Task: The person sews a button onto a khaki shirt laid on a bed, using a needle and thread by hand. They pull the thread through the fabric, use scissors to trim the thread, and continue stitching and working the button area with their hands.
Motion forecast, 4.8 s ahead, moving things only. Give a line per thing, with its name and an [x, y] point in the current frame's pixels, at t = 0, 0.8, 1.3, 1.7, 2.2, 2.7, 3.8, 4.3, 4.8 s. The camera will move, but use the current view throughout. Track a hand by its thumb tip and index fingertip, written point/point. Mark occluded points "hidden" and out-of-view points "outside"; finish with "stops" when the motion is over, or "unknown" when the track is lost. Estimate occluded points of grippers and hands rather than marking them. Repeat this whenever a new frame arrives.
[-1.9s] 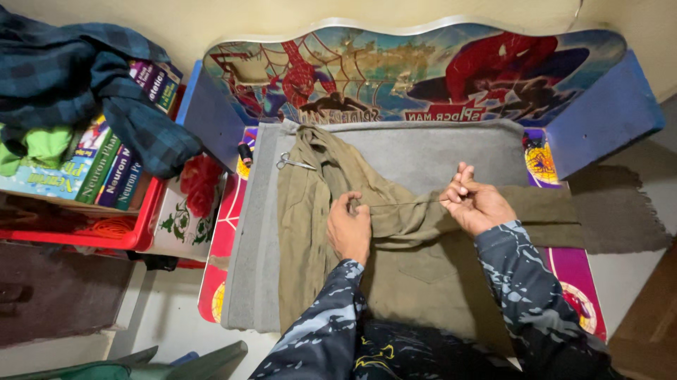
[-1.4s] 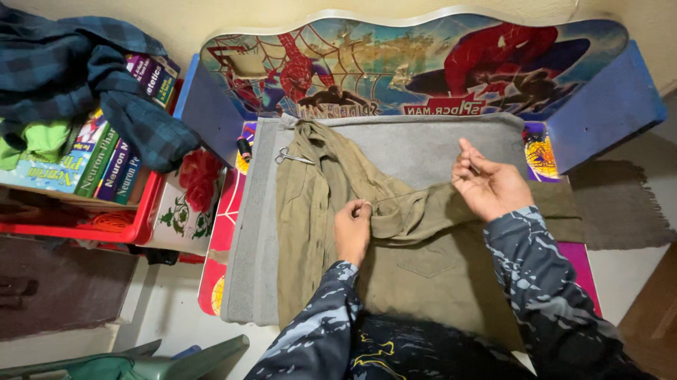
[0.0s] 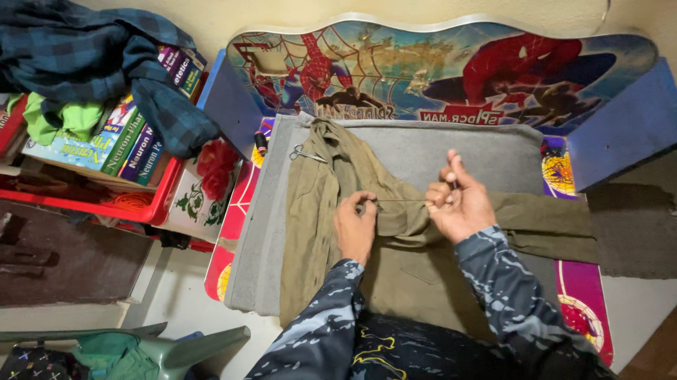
khaki shirt: [391, 234] [389, 231] [392, 233] [394, 234] [388, 231] [391, 229] [383, 235] [328, 226] [328, 226]
small metal scissors: [307, 155] [307, 155] [307, 155] [307, 155] [307, 155] [307, 155] [307, 155] [307, 155] [329, 162]
needle with black thread: [404, 201] [407, 199] [438, 185] [426, 183] [409, 187] [423, 188] [370, 164] [342, 148] [323, 199]
left hand: [370, 200]/[370, 194] [367, 202]/[365, 194] [388, 204]/[390, 192] [381, 199]/[379, 192] [370, 203]/[371, 198] [381, 203]/[378, 198] [377, 222]/[369, 201] [346, 155]/[351, 151] [306, 190]/[312, 187]
right hand: [459, 157]/[453, 154] [475, 162]/[470, 159] [516, 140]/[509, 135] [494, 141]/[496, 130] [466, 147]/[464, 139] [483, 144]/[485, 135] [374, 130]/[369, 129] [344, 143]/[341, 137] [337, 166]/[341, 159]

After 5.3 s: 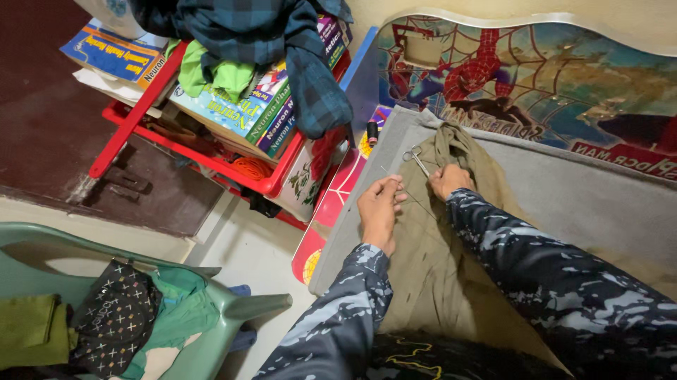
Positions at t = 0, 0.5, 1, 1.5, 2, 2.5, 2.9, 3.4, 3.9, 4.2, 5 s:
khaki shirt: [444, 251] [444, 251] [529, 270] [528, 277] [545, 277] [545, 278] [526, 283] stops
small metal scissors: [419, 163] [523, 217] [449, 257] [463, 259] [481, 249] [488, 258] [455, 249] [435, 261] [439, 263] [456, 273] [452, 283]
needle with black thread: [410, 196] [426, 227] [415, 234] [411, 241] [427, 231] [424, 234] [446, 236] [425, 229] [416, 234] [429, 248] [424, 256]
left hand: [393, 181]/[400, 179] [401, 181]/[406, 178] [394, 178]/[400, 180] [395, 192]/[402, 194] [401, 190]/[407, 190] [423, 230]/[414, 222] [446, 244]/[444, 240] [425, 233]/[422, 236] [418, 236]/[417, 242] [432, 257]/[422, 247] [421, 251]/[423, 261]
right hand: [426, 169]/[436, 172] [569, 184]/[561, 186] [445, 265]/[448, 252] [444, 265]/[449, 252] [457, 252]/[472, 251] [476, 260]/[470, 244] [451, 255]/[444, 243] [442, 280]/[452, 268] [447, 279]/[456, 272] [452, 292]/[475, 293] [457, 310]/[482, 309]

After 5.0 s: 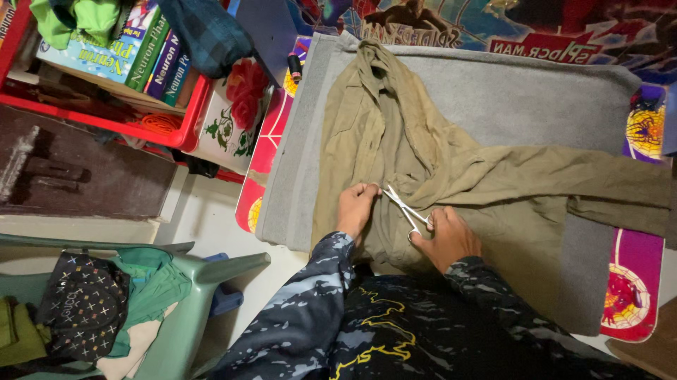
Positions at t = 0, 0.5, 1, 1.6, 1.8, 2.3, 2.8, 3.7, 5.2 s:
small metal scissors: [405, 209] [400, 202] [398, 200] [398, 200] [398, 199] [396, 197] [493, 142] [492, 133] [492, 133]
needle with black thread: [379, 190] [379, 187] [377, 184] [376, 184] [377, 183] [371, 177] [390, 157] [443, 138] [430, 150]
left hand: [375, 186]/[379, 195] [376, 184]/[380, 192] [375, 184]/[376, 193] [374, 183]/[375, 191] [376, 182]/[378, 190] [367, 172]/[368, 180] [386, 153]/[391, 158] [429, 135]/[432, 144] [398, 148]/[402, 162]
right hand: [413, 233]/[435, 227] [406, 227]/[427, 222] [402, 225]/[422, 219] [402, 224]/[421, 218] [402, 225]/[420, 220] [400, 221]/[420, 219] [483, 163]/[498, 164] [465, 142]/[459, 138] [473, 141]/[468, 137]

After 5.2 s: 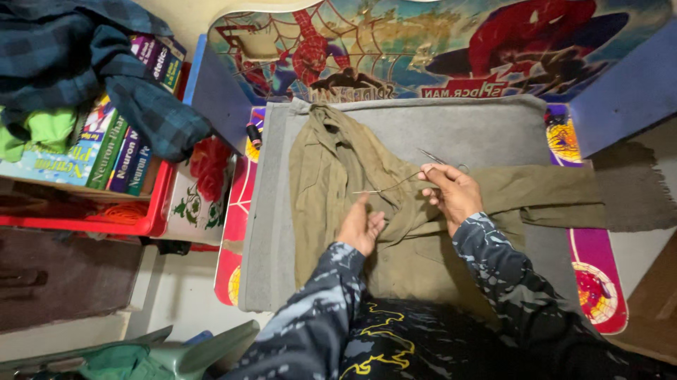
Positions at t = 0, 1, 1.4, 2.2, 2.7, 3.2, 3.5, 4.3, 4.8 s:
needle with black thread: [394, 186] [384, 179] [366, 171] [369, 183] [381, 184] [385, 183] [379, 194] [406, 194] [400, 196]
left hand: [364, 189]/[371, 200] [384, 180]/[390, 183] [342, 164]/[350, 160] [356, 167]/[355, 156] [364, 167]/[366, 158] [369, 182]/[373, 174] [363, 173]/[366, 163] [401, 206]/[395, 198] [393, 199]/[383, 198]
right hand: [429, 171]/[424, 168] [384, 183]/[372, 165] [381, 176]/[372, 180] [385, 201]/[376, 197] [405, 203]/[393, 197] [410, 191]/[399, 186] [410, 211]/[393, 203] [419, 186]/[411, 183] [414, 190]/[406, 189]

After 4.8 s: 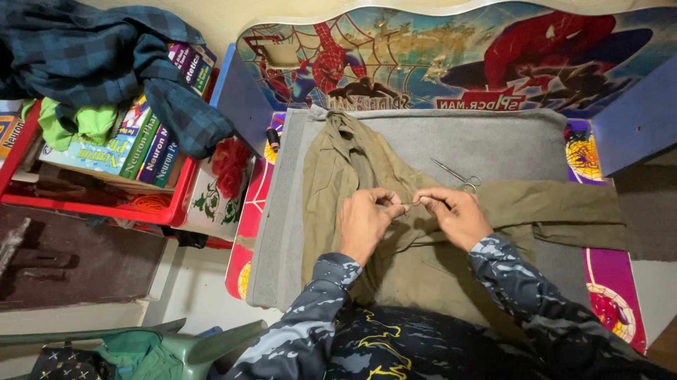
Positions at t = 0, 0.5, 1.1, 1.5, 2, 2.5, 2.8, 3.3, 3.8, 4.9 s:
needle with black thread: [411, 205] [415, 202] [417, 191] [415, 191] [424, 197] [434, 197] [437, 196] [436, 193] [440, 187] [487, 207]
left hand: [404, 208]/[394, 206] [402, 202]/[396, 203] [385, 198]/[384, 199] [377, 197]/[377, 199] [383, 196]/[382, 191] [395, 190]/[391, 194] [395, 190]/[391, 192] [393, 189]/[388, 191] [393, 180]/[390, 180] [481, 204]/[472, 175]
right hand: [427, 200]/[419, 199] [434, 204]/[425, 206] [456, 186]/[450, 190] [455, 188]/[449, 191] [465, 202]/[463, 198] [472, 203]/[478, 202] [479, 202]/[482, 198] [482, 199]/[485, 198] [492, 194]/[496, 192] [496, 205]/[495, 198]

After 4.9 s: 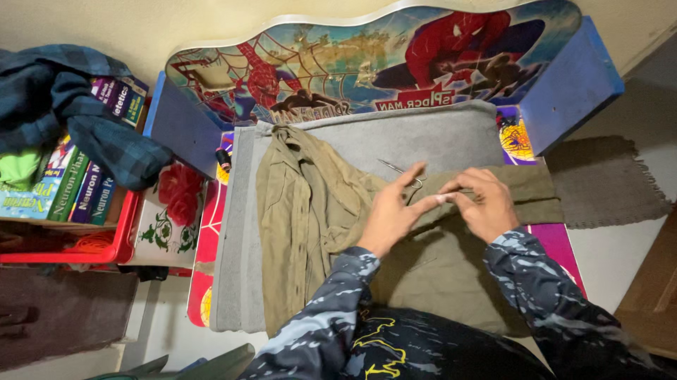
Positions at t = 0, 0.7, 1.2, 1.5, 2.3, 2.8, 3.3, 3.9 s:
small metal scissors: [396, 168] [396, 168] [396, 168] [396, 168] [396, 168] [396, 168] [406, 174] [424, 154]
needle with black thread: [440, 198] [418, 181] [407, 174] [437, 181] [473, 159] [484, 145] [484, 145] [459, 165]
left hand: [433, 197]/[422, 170] [374, 190]/[372, 191] [359, 178]/[358, 184] [380, 186]/[380, 192] [369, 225]/[371, 225] [358, 217]/[358, 219] [371, 254]/[367, 238] [365, 255]/[361, 241]
right hand: [449, 195]/[447, 189] [463, 174]/[465, 170] [454, 172]/[456, 167] [461, 177]/[459, 172] [507, 139]/[503, 137] [437, 160]/[437, 153] [413, 186]/[419, 173] [463, 146]/[454, 134]

